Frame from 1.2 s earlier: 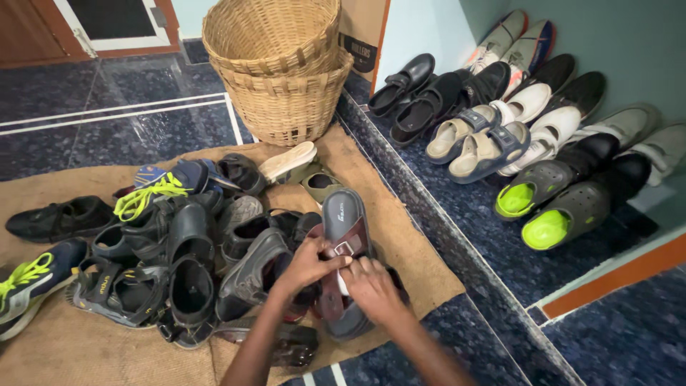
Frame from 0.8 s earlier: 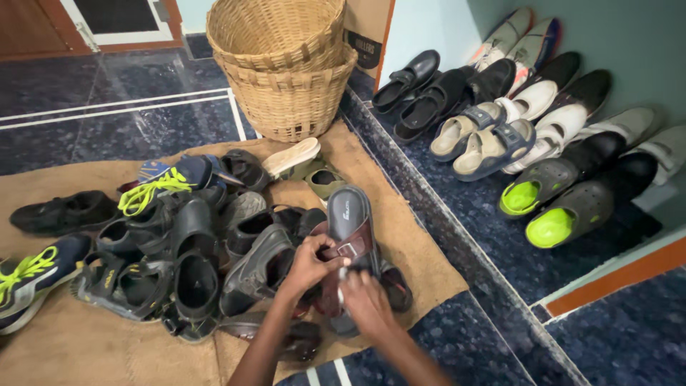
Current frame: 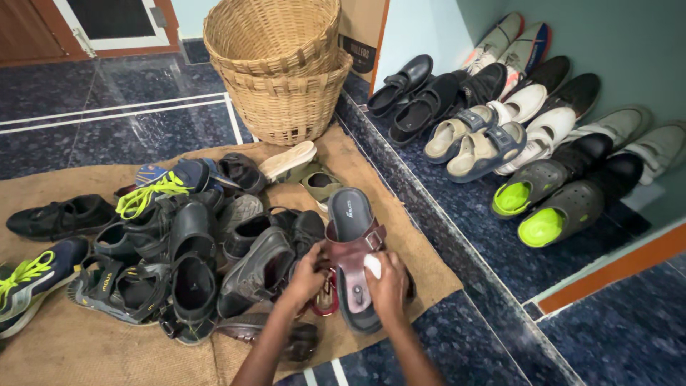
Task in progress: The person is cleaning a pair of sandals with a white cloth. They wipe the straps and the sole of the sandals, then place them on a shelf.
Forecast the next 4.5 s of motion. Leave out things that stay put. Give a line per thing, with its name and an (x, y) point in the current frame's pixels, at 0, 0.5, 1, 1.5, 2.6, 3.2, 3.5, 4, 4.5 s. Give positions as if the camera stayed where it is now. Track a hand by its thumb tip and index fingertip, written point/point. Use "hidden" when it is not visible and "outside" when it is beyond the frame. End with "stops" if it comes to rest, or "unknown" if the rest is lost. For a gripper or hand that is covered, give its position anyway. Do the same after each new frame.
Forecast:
brown leather sandal with buckle and grey sole: (355, 257) (366, 261) (373, 277) (383, 287) (388, 331) (274, 326) (256, 293) (318, 231) (386, 169)
white cloth: (372, 266) (361, 295) (360, 320) (453, 285) hidden (313, 354) (290, 354) (295, 270) (378, 288)
left hand: (330, 272)/(331, 241) (342, 263)/(340, 252) (343, 253)/(340, 250) (370, 275)/(381, 245) outside/(207, 373) outside/(154, 294) (103, 282)/(284, 222) (233, 209)/(321, 226) (350, 136)/(357, 111)
right hand: (366, 269)/(373, 256) (359, 292)/(366, 273) (359, 311)/(371, 304) (449, 288)/(466, 270) (383, 374)/(396, 357) (314, 296)/(311, 273) (343, 311)/(322, 263) (298, 266)/(312, 226) (394, 316)/(398, 264)

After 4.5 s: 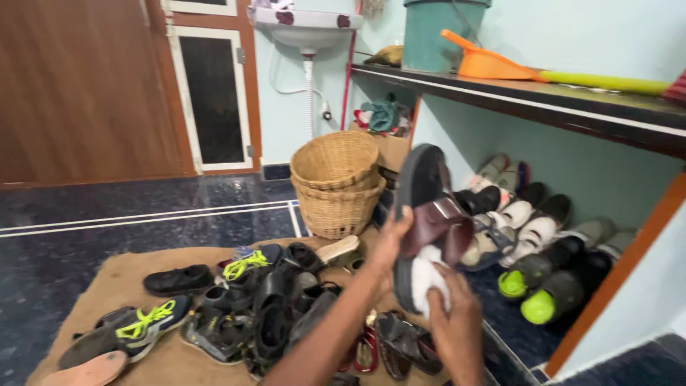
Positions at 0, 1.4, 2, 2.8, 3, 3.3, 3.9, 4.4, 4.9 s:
brown leather sandal with buckle and grey sole: (427, 227) (420, 252) (403, 244) (439, 257) (451, 269) (440, 268) (357, 298) (350, 315) (351, 311)
white cloth: (427, 279) (428, 305) (426, 324) (451, 301) (493, 290) (474, 302) (384, 344) (403, 374) (378, 368)
left hand: (412, 213)/(410, 207) (417, 224)/(406, 208) (399, 214)/(396, 212) (447, 309)/(416, 244) (454, 331)/(440, 261) (444, 325)/(422, 255) (379, 295)/(337, 280) (359, 293)/(336, 297) (366, 300)/(333, 304)
right hand: (435, 291)/(435, 268) (431, 298)/(430, 277) (417, 332)/(428, 306) (449, 298)/(462, 283) (503, 277)/(511, 266) (480, 288)/(485, 275) (377, 332)/(381, 313) (406, 360)/(410, 353) (358, 346)/(379, 341)

